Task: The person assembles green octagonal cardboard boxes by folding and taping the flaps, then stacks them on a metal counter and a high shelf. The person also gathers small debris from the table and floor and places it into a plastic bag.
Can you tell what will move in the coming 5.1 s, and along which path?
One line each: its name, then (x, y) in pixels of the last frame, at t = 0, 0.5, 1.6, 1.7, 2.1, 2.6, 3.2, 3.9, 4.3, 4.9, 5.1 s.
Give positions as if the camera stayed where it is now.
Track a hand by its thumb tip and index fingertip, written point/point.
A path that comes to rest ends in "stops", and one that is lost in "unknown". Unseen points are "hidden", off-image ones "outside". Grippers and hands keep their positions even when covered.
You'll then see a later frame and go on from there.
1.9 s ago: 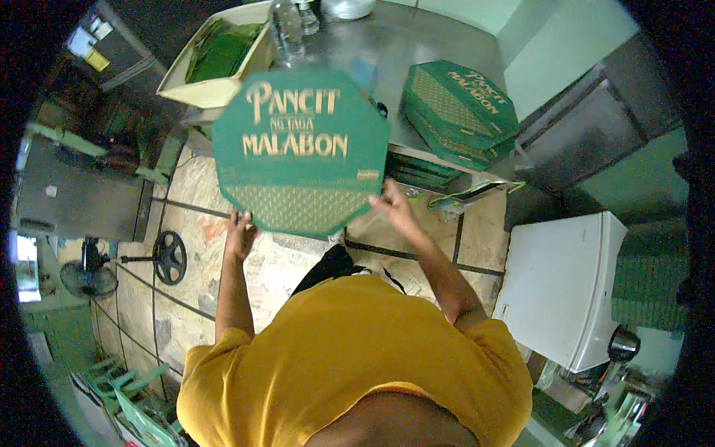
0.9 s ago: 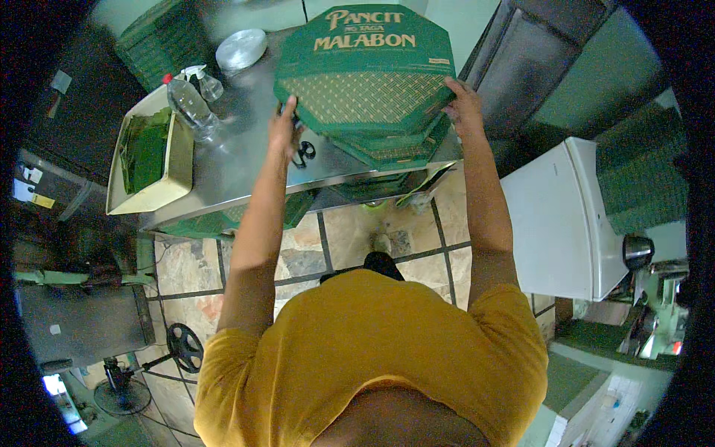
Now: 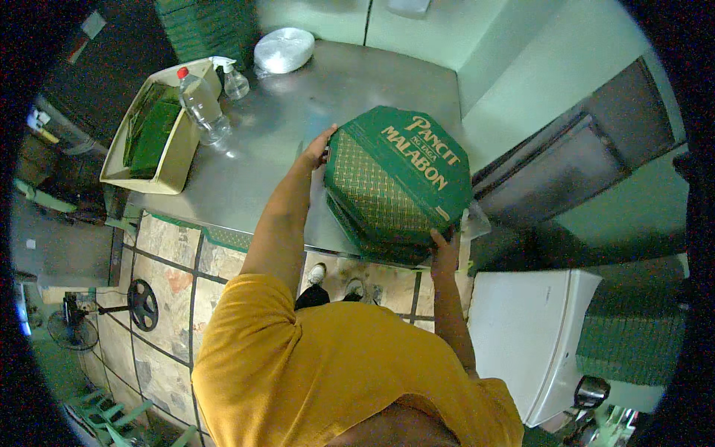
green octagonal Pancit Malabon box: (398, 171) (406, 174) (395, 196) (394, 193) (397, 184) (396, 166) (390, 166) (393, 172) (392, 154) (397, 173) (389, 176)
stack of green octagonal boxes: (378, 239) (378, 239) hidden hidden (368, 239) (379, 233) (374, 229) (369, 228) (373, 227) (368, 228) (365, 230)
left hand: (339, 124)/(342, 131) (342, 173)/(333, 168) (331, 185)/(330, 179) (332, 176)/(332, 172) (347, 140)/(352, 145) (334, 156)/(326, 153) (330, 149)/(327, 146) (334, 136)/(335, 136) (322, 141)/(319, 136) (333, 149)/(327, 144) (325, 156)/(322, 150)
right hand: (434, 227)/(447, 217) (478, 192)/(468, 190) (464, 209)/(454, 205) (467, 209)/(456, 205) (446, 240)/(443, 232) (464, 192)/(454, 189) (452, 197)/(447, 193) (449, 215)/(452, 208) (469, 159)/(467, 153) (456, 217)/(461, 213) (446, 218)/(451, 213)

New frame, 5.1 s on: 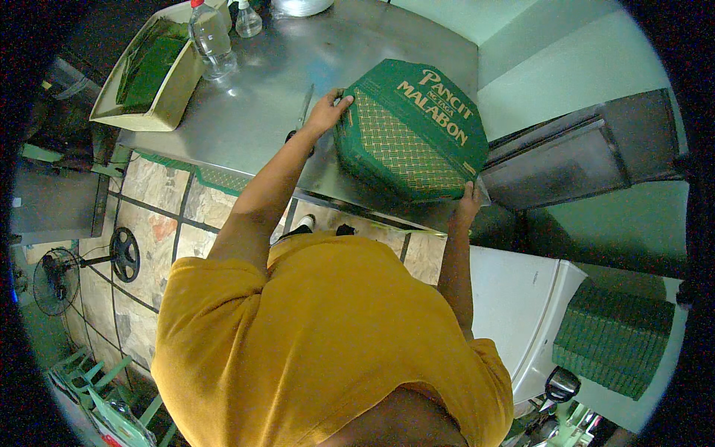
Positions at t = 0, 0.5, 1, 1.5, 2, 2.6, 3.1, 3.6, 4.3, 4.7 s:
green octagonal Pancit Malabon box: (414, 130) (427, 122) (431, 121) (432, 119) (297, 217) outside outside outside outside outside
stack of green octagonal boxes: (378, 183) (390, 184) (401, 181) (409, 187) hidden hidden hidden hidden hidden outside
left hand: (353, 96)/(347, 91) (364, 92)/(355, 91) (364, 84)/(355, 84) (365, 91)/(365, 94) (222, 299)/(212, 258) outside outside outside outside outside
right hand: (463, 183)/(468, 179) (480, 177)/(477, 171) (491, 173)/(482, 170) (496, 167)/(481, 161) (447, 186)/(421, 176) (170, 414)/(172, 408) (144, 444)/(150, 442) outside outside outside

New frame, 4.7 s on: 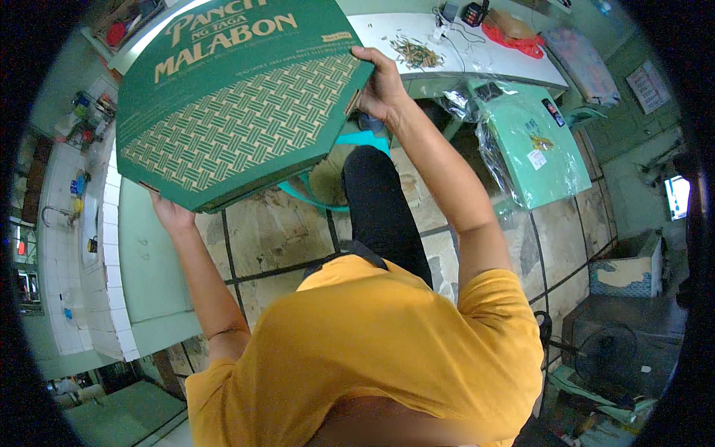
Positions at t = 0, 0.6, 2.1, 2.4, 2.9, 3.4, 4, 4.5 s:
green octagonal Pancit Malabon box: (241, 89) (241, 61) hidden hidden hidden hidden hidden hidden
stack of green octagonal boxes: (259, 188) (236, 138) hidden hidden hidden hidden hidden hidden
left hand: (154, 179)/(164, 156) (185, 159)/(196, 119) unknown

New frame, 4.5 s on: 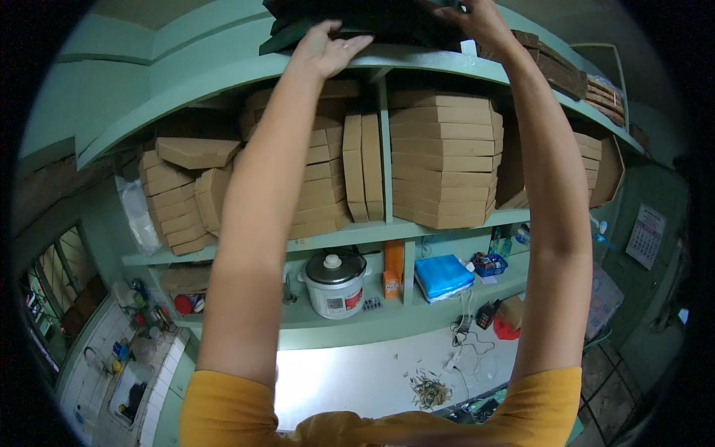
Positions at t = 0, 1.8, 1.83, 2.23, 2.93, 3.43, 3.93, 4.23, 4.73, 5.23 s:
green octagonal Pancit Malabon box: (357, 4) (360, 1) (358, 2) outside (343, 1) (343, 0) outside outside hidden hidden
stack of green octagonal boxes: (366, 28) (360, 27) (358, 27) (349, 25) (345, 22) (342, 23) (338, 22) (338, 23) (339, 24) (337, 34)
left hand: (331, 22)/(352, 22) (278, 5)/(283, 15) (278, 5)/(286, 15) (276, 4)/(282, 14) outside/(274, 11) (267, 8)/(261, 19) (262, 0)/(265, 4) (255, 2)/(256, 4) (279, 25)/(260, 3) (278, 46)/(263, 20)
right hand: (438, 11)/outside outside/(420, 3) outside/(423, 4) outside/(414, 6) outside outside outside unknown

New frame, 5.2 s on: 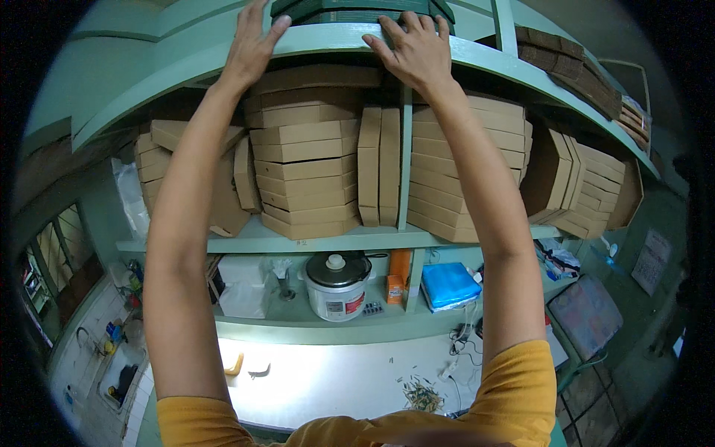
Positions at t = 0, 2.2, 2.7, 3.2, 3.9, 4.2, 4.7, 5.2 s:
small yellow packet: hidden (513, 443) (513, 443) (513, 443) (523, 432) (523, 391) (514, 394) (514, 394)
left hand: (288, 19)/outside outside/(414, 444) outside (513, 411)/(514, 406) (514, 430)/(522, 430) (515, 394)/(523, 390) (492, 398)/(497, 386) (413, 415)/(399, 402)
right hand: (372, 38)/(387, 15) outside unknown

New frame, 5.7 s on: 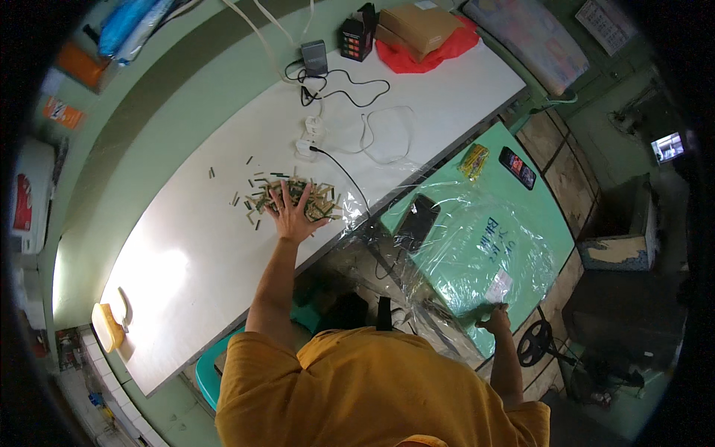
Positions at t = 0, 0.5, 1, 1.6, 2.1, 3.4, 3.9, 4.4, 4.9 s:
handful of small leaf scraps: (293, 198) (290, 187) (287, 166) (499, 262) (495, 264) stops
small bunch of leaf scraps: hidden hidden (295, 188) (295, 188) (295, 188) (295, 188) (293, 177) stops
left hand: (326, 222)/(307, 186) (301, 193)/(297, 182) (296, 161)/(295, 162) (507, 268)/(503, 256) (505, 254)/(499, 247) (349, 197)/(351, 181) (303, 186)/(286, 158) (303, 180)/(295, 162) (294, 183)/(286, 174)
right hand: (476, 328)/(501, 304) (478, 325)/(497, 306) (473, 323)/(496, 301) (470, 317)/(491, 297) (472, 315)/(493, 295) (473, 325)/(484, 309) (474, 317)/(496, 298) stops

